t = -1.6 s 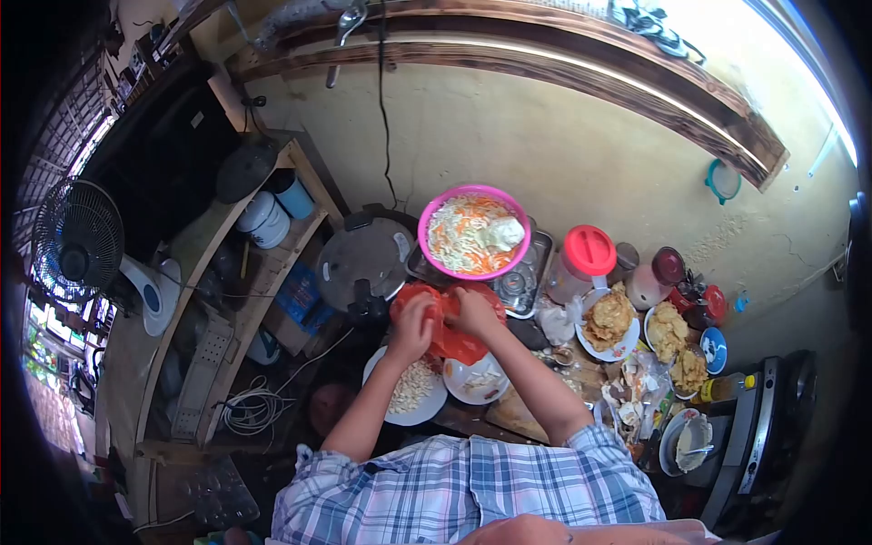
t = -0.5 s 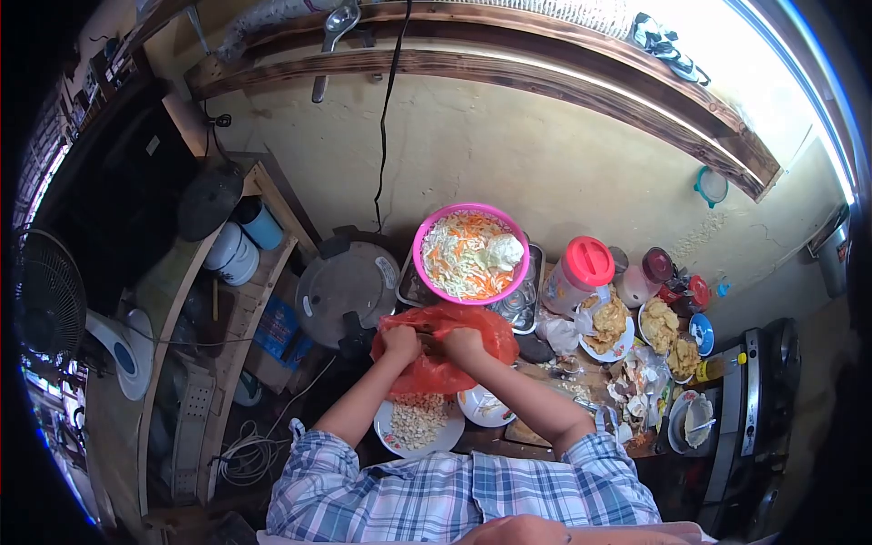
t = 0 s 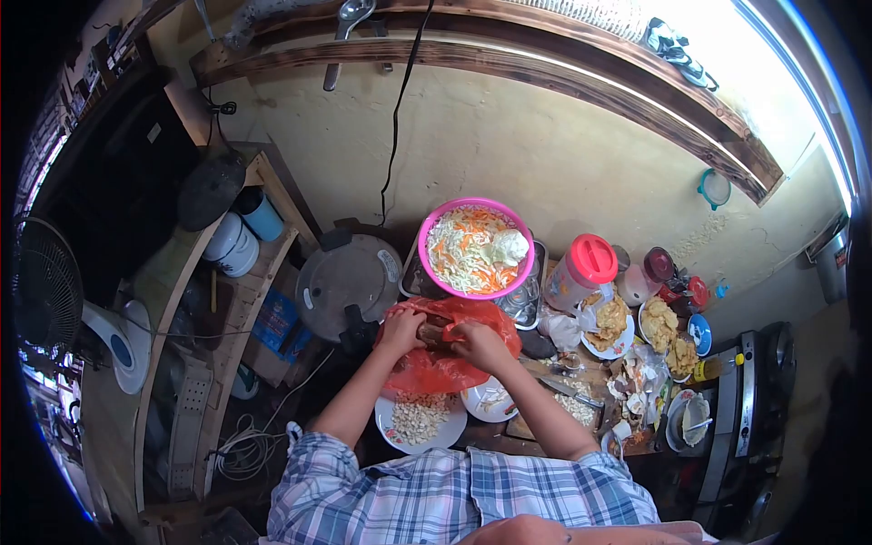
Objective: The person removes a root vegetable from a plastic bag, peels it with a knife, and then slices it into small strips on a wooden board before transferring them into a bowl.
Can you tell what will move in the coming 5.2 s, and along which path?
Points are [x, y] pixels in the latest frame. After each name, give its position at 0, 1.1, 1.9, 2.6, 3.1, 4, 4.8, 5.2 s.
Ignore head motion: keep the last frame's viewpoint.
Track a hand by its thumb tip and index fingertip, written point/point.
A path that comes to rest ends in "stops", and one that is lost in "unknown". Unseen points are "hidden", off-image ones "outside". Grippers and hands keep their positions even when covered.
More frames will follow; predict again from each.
red plastic bag: [444, 354] [492, 362] stops
brown cassava root: [431, 332] [484, 351] [558, 412] [588, 378] [572, 372] [568, 375] [572, 383] [577, 388]
small kitchen knife: [565, 391] [574, 389] [610, 410] [638, 408] [608, 418] [636, 416] stops
wooden cutting board: [564, 406] [564, 406] [564, 406] [564, 406] [564, 406] [572, 424] [580, 441] [580, 439]
pile of diced cassava: [575, 409] [575, 409] [575, 409] [575, 409] [575, 409] [581, 417] [593, 436] [592, 435]
left hand: [421, 346]/[423, 321] [421, 388]/[368, 363] [469, 348]/[452, 240] [557, 370]/[546, 362] [539, 367]/[523, 362] [540, 366]/[520, 361] [557, 361]/[530, 360] [559, 382]/[530, 370]
right hand: [458, 345]/[455, 331] [590, 402]/[592, 392] [614, 413]/[612, 408] [630, 428]/[631, 429] [603, 426]/[611, 425] [608, 442]/[614, 425] [625, 455]/[619, 446] [626, 453]/[618, 446]

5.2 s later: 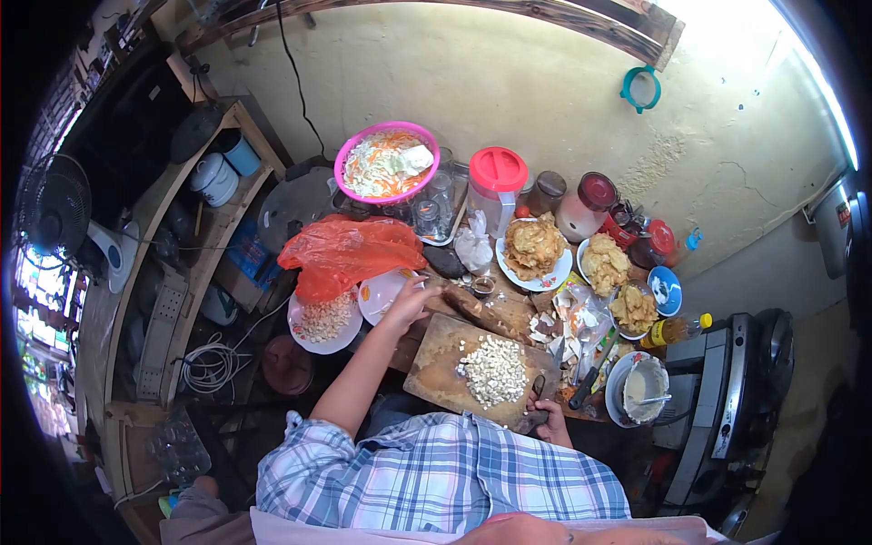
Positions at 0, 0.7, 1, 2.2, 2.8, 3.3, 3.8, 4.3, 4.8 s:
red plastic bag: [346, 253] [357, 204] [354, 215] stops
small kitchen knife: [553, 368] [532, 361] [482, 330] [431, 318] [432, 315] [445, 314] [439, 310] stops
wooden cutting board: [481, 373] [446, 354] [393, 342] [351, 328] [352, 329] stops
pile of diced cassava: [493, 371] [466, 351] [411, 336] [373, 328] [375, 329] [377, 327] [355, 318] [348, 315] [367, 332]
left hand: [439, 290]/[423, 279] [367, 228]/[369, 193] [344, 298]/[343, 270] [363, 343]/[365, 309] [357, 330]/[358, 303] [330, 315]/[332, 301] [375, 338]/[378, 297] [376, 331]/[378, 319] [346, 313]/[349, 305]
right hand: [537, 405]/[530, 394] [509, 394]/[503, 384] [457, 374]/[450, 365] [405, 358]/[403, 346] [406, 356]/[405, 348] [418, 354]/[414, 345] [411, 351]/[409, 342] stops

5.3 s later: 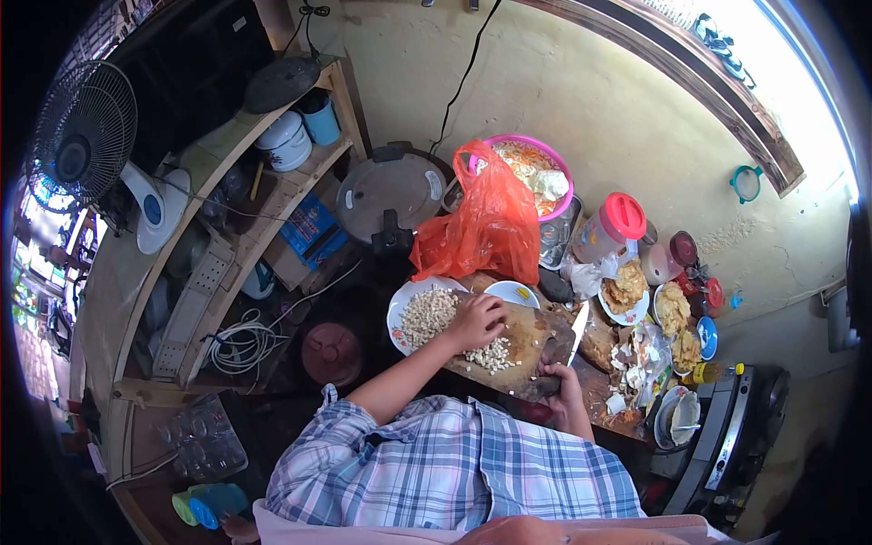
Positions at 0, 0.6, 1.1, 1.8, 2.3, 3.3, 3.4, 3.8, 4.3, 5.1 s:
small kitchen knife: [578, 332] [578, 327] [578, 326] [585, 328] [607, 326] [675, 358] [677, 372] [645, 401] [623, 403] [611, 394]
wooden cutting board: [507, 349] [509, 346] [504, 348] [509, 349] [525, 348] [605, 365] [604, 375] [583, 390] [560, 389] [566, 376]
pile of diced cassava: [480, 349] [430, 319] stops
left hand: [501, 325]/[503, 317] [500, 353]/[505, 342] [521, 342]/[526, 311] [514, 355]/[507, 310] [442, 315]/[422, 291] [512, 344]/[506, 327] [536, 351]/[535, 346] [533, 376]/[533, 363] [512, 375]/[512, 360] [568, 339]/[562, 338]
right hand: [547, 369]/[546, 361] [549, 361]/[541, 349] [547, 361]/[539, 349] [553, 361]/[547, 348] [576, 364]/[569, 350] [653, 403]/[647, 384] [653, 413]/[648, 396] [623, 421]/[617, 411] [596, 423]/[606, 418] [593, 413]/[603, 411]

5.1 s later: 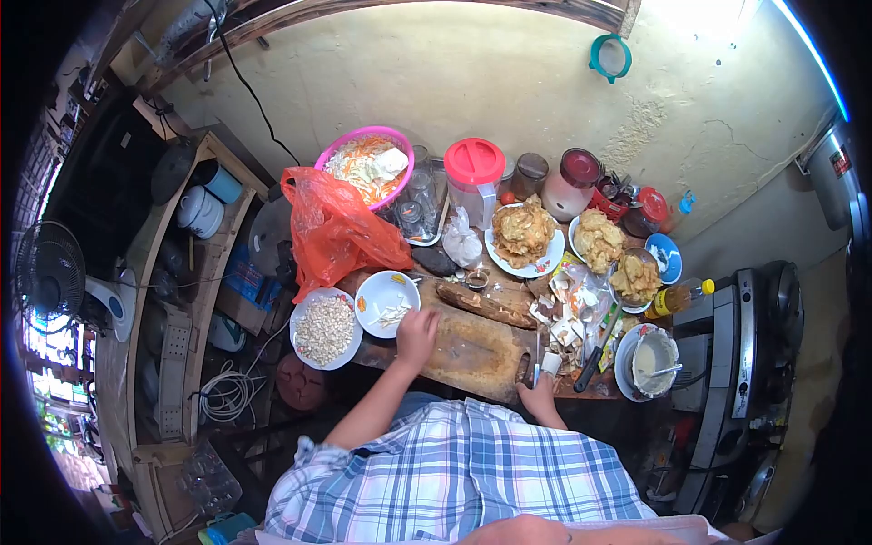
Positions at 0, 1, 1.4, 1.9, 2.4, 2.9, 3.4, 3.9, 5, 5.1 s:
brown cassava root: [485, 305] [509, 294] [467, 354] [449, 363] [448, 360] [447, 359] [447, 362] [436, 341] [440, 357] [441, 357]
small kitchen knife: [537, 358] [503, 380] [542, 387] [508, 356] [511, 359] [506, 353] [508, 357] [514, 363] [504, 367] [501, 367]
left hand: [436, 316]/[432, 316] [504, 308]/[517, 280] [468, 365]/[476, 340] [463, 367]/[472, 351] [459, 363]/[470, 350] [460, 361]/[470, 349] [465, 363]/[470, 350] [436, 341]/[424, 327] [461, 364]/[473, 347] [462, 364]/[472, 348]
right hand: [520, 385]/[534, 379] [525, 396]/[526, 379] [532, 390]/[537, 387] [517, 380]/[522, 385] [519, 382]/[522, 390] [510, 373]/[515, 380] [514, 377]/[521, 377] [523, 389]/[527, 384] [510, 387]/[514, 379] [506, 387]/[511, 381]

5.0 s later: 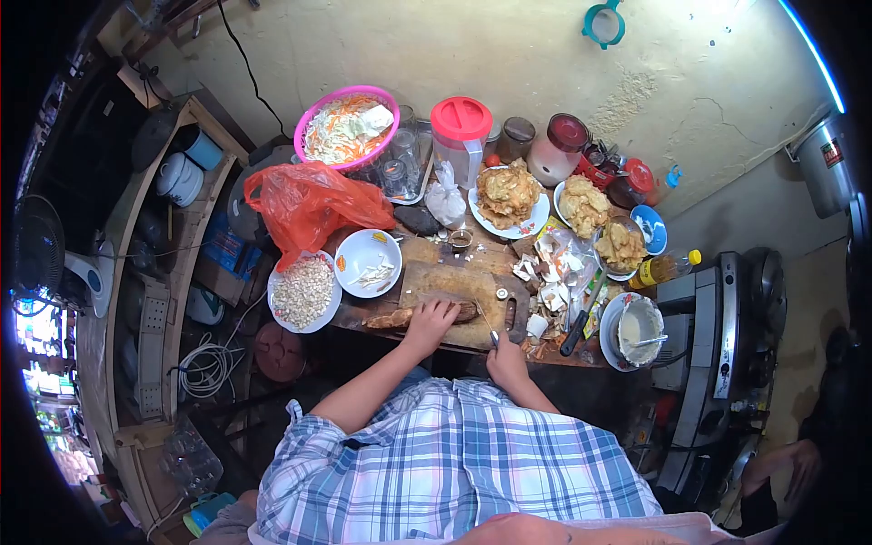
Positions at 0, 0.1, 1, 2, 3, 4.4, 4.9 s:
small kitchen knife: [488, 328] [485, 328] [476, 311] [474, 305] [473, 304] [514, 316] [477, 310]
right hand: [495, 349]/[499, 342] [490, 349]/[495, 343] [483, 336]/[489, 338] [479, 325]/[487, 330] [479, 329]/[487, 333] [510, 330]/[517, 329] [481, 331]/[489, 337]

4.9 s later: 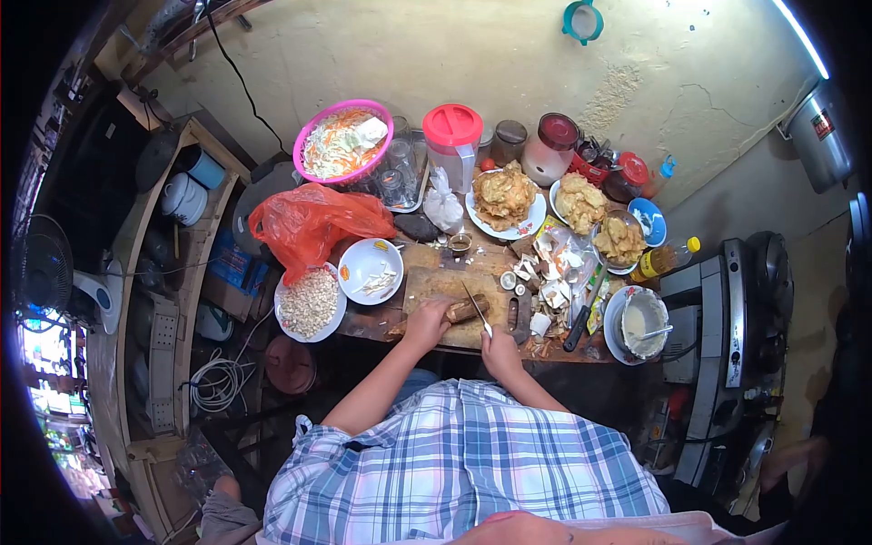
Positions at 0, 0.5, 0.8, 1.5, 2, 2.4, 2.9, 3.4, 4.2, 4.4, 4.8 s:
small kitchen knife: [478, 311] [476, 307] [477, 314] [477, 314] [476, 313] [473, 308] [475, 315] [470, 312] [472, 307] [473, 297] [492, 287]
short cassava chunk: hidden hidden hidden hidden hidden hidden hidden hidden hidden [486, 296] [505, 290]
left hand: [449, 324]/[452, 303] [451, 329]/[452, 308] [452, 329]/[453, 307] [501, 273]/[499, 268] [501, 277]/[492, 275] [500, 269]/[491, 268] [494, 272]/[487, 274] [491, 270]/[484, 272] [477, 280]/[470, 265] [446, 335]/[437, 309] [454, 327]/[450, 307]
right hand: [484, 332]/[492, 337] [481, 327]/[490, 331] [481, 330]/[488, 335] [481, 328]/[488, 333] [478, 328]/[485, 333] [473, 323]/[480, 327] [478, 331]/[487, 335] [475, 327]/[483, 332] [479, 321]/[486, 321] [484, 319]/[491, 318] [498, 311]/[507, 313]

